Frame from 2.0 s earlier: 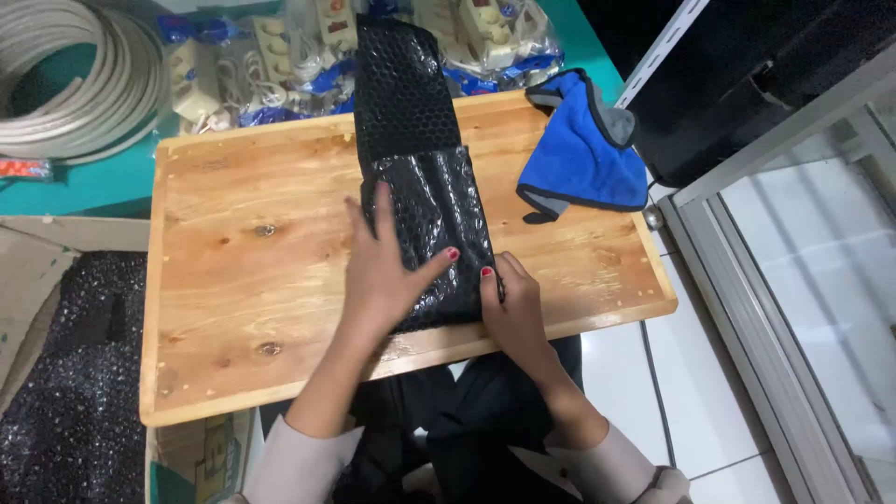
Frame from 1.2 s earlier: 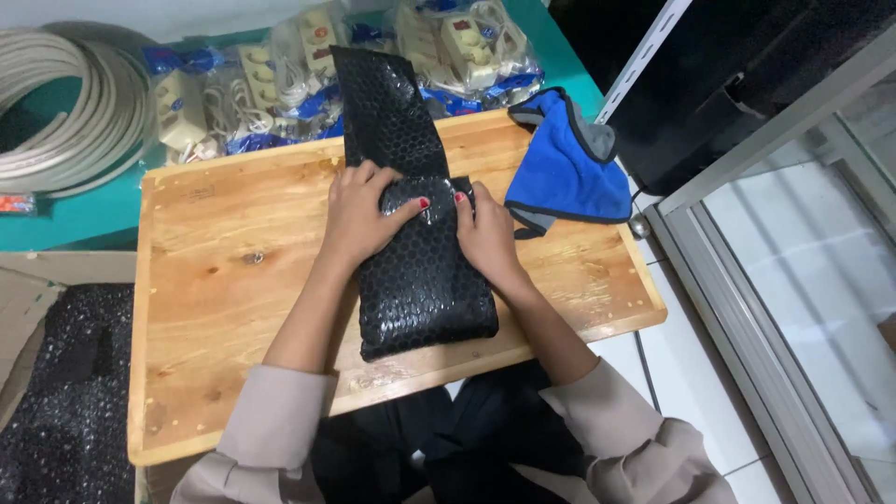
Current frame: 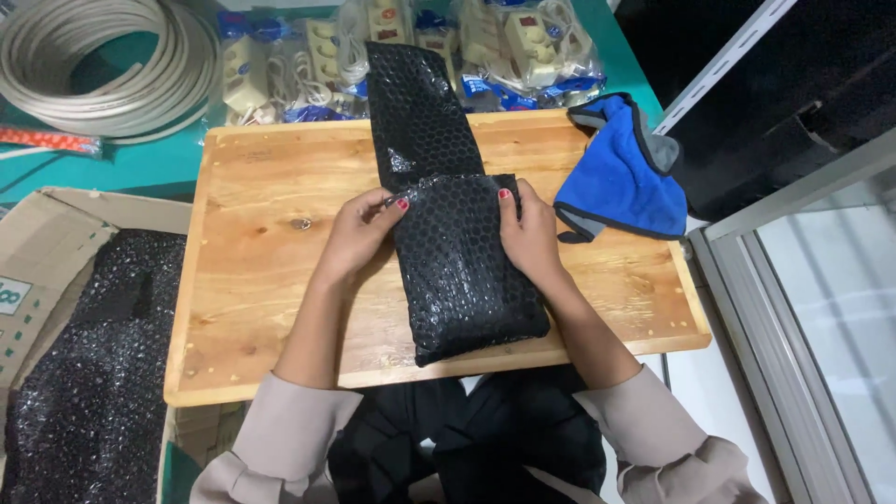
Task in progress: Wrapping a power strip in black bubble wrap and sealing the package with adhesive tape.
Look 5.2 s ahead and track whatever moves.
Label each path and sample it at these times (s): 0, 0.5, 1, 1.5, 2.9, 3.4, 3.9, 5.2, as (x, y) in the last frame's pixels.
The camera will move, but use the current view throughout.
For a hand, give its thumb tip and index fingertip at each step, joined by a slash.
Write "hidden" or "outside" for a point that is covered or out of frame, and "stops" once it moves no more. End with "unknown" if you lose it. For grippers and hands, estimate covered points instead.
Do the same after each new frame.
black bubble wrap package: (454, 234) (453, 230) (453, 229) (447, 231) (447, 224) (445, 222) (441, 220) (446, 213)
left hand: (423, 205)/(419, 213) (399, 199)/(398, 223) (423, 197)/(435, 180) (424, 185)/(427, 190) (434, 184)/(417, 187) (431, 180)/(415, 186) (375, 170)/(356, 184) (512, 256)/(457, 190)
right hand: (506, 186)/(505, 206) (504, 188)/(502, 211) (502, 190)/(501, 213) (464, 195)/(453, 177) (469, 171)/(462, 175) (462, 170)/(458, 174) (457, 175)/(463, 179) (467, 170)/(474, 172)

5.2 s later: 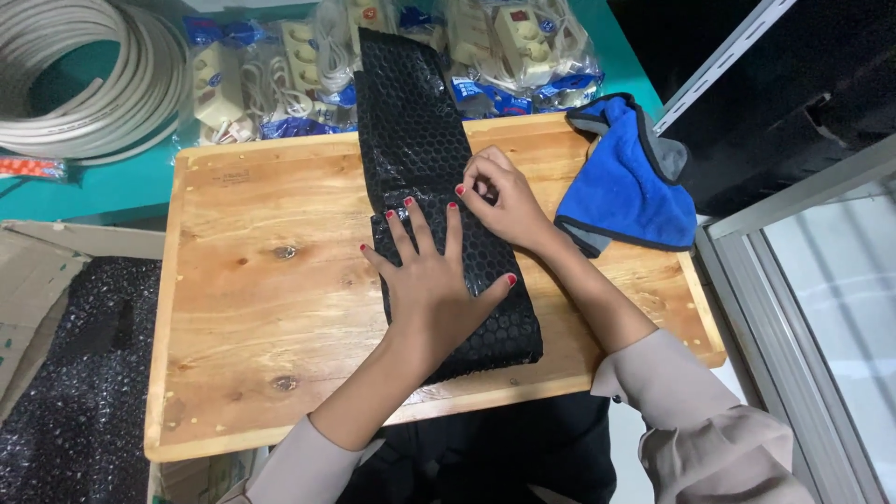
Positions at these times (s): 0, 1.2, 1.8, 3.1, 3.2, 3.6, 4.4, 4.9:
black bubble wrap package: (440, 231) (433, 241) (428, 233) (421, 273) (416, 274) (411, 269) (417, 255) (427, 254)
piece of clear adhesive tape: hidden outside outside (408, 196) (402, 195) (421, 199) (423, 193) (408, 183)
left hand: (513, 283)/(451, 211) (468, 262)/(441, 210) outside (420, 256)/(414, 183) (416, 248)/(415, 223) (420, 228)/(420, 221) (419, 212)/(412, 214) (403, 220)/(388, 190)
right hand: (460, 188)/(468, 190) (495, 147)/(505, 111) outside (408, 224)/(434, 207) (411, 193)/(429, 180) (418, 213)/(438, 194) (426, 204)/(441, 186) (423, 196)/(438, 170)

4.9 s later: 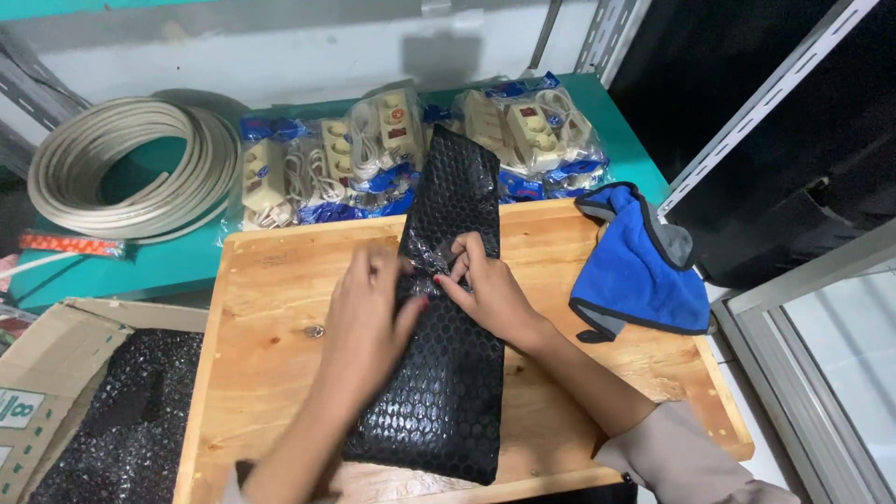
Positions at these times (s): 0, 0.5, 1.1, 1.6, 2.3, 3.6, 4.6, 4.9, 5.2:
piece of clear adhesive tape: (428, 269) (444, 265) (441, 264) (435, 276) (444, 278) stops
left hand: (423, 303)/(410, 276) (510, 385)/(453, 294) (509, 398)/(471, 299) (509, 399)/(473, 299) (509, 399)/(473, 300) (510, 398)/(474, 301) (511, 401)/(448, 296) (510, 400)/(454, 322) (510, 395)/(452, 302)
right hand: (442, 277)/(455, 254) (440, 277)/(454, 253) (457, 268)/(476, 271) (446, 305)/(458, 277) (440, 307)/(461, 270) (445, 268)/(453, 273) (450, 269)/(444, 268) (453, 269)/(442, 263) (453, 274)/(447, 260)

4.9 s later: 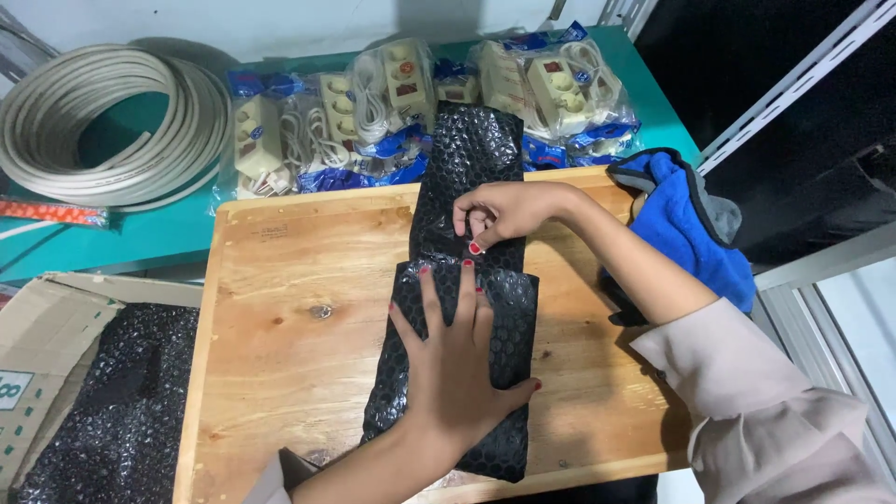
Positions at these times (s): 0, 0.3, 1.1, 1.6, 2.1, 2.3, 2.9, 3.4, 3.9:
black bubble wrap package: (459, 301) (461, 303) (463, 300) (462, 301) (468, 308) (465, 304) (436, 351) (446, 389) (449, 383)
left hand: (539, 390)/(478, 305) (539, 385)/(479, 283) (545, 396)/(503, 290) (545, 396)/(506, 289) (440, 351)/(380, 285) (433, 368)/(417, 351) (336, 396)/(302, 375) (306, 361)/(273, 332) (338, 317)/(330, 285)
right hand: (476, 245)/(464, 239) (475, 251)/(469, 235) (500, 315)/(465, 234) (508, 347)/(473, 263) (522, 287)/(508, 218) (489, 343)/(484, 266) (434, 424)/(471, 340) (507, 338)/(515, 286) (602, 306)/(608, 273)

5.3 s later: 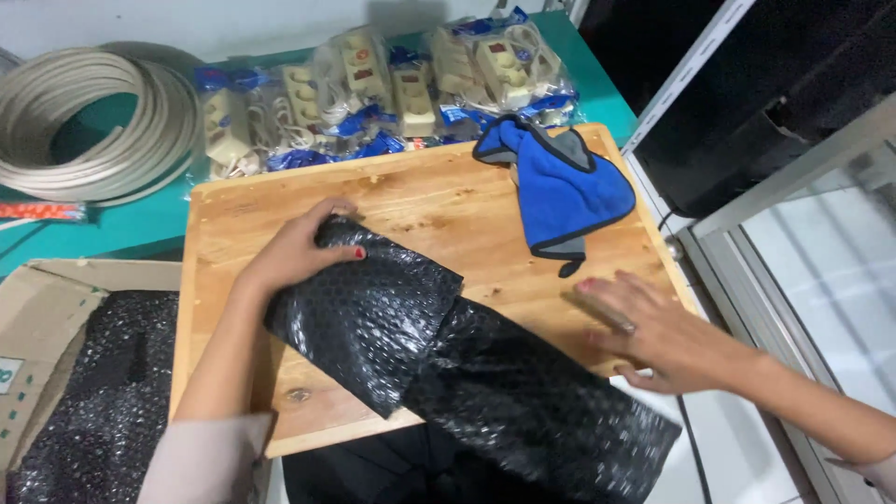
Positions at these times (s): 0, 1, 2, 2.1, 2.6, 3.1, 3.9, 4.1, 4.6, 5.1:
black bubble wrap package: (427, 350) (427, 321) (419, 331) (418, 332) (419, 334) (413, 325) (412, 322) (402, 302) (397, 297) (399, 291)
left hand: (360, 252)/(357, 214) (406, 409)/(444, 349) (407, 412)/(423, 410) (408, 418)/(426, 412) (395, 423)/(403, 421) (375, 403)/(389, 399) (370, 399)/(379, 403) (366, 398)/(366, 364) (359, 353)/(369, 347) (352, 309)/(356, 332)
right hand: (616, 369)/(586, 339) (512, 470)/(495, 472) (489, 387)/(463, 385) (486, 383)/(462, 380) (512, 394)/(469, 379) (492, 355)/(508, 364) (460, 385)/(446, 358) (462, 346)/(473, 358) (469, 324)/(454, 327) (460, 300)/(465, 330)

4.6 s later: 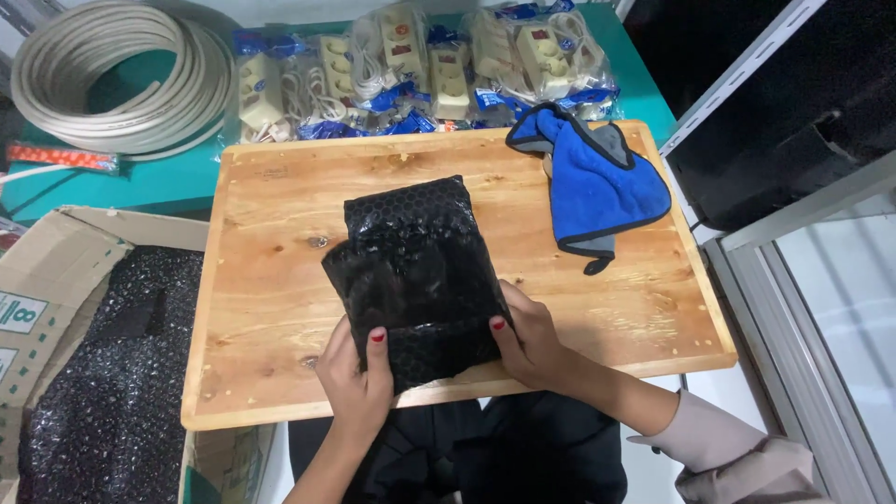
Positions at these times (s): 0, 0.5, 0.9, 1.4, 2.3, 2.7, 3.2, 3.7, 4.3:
black bubble wrap package: (420, 280) (421, 275) (424, 269) (423, 262) stops
left hand: (378, 333)/(386, 328) (373, 288)/(374, 311) (381, 277)/(364, 289) (388, 222)/(380, 242) (386, 196)/(379, 226) (383, 197)/(377, 230) (470, 217)/(440, 164) (461, 206)/(432, 179) (456, 204)/(433, 166)
right hand: (492, 315)/(474, 317) (482, 290)/(483, 321) (455, 268)/(471, 258) (473, 232)/(471, 247) (474, 216)/(479, 230) (468, 211)/(478, 236) (469, 210)/(477, 236) (492, 233)/(500, 229) (480, 341)/(486, 324)

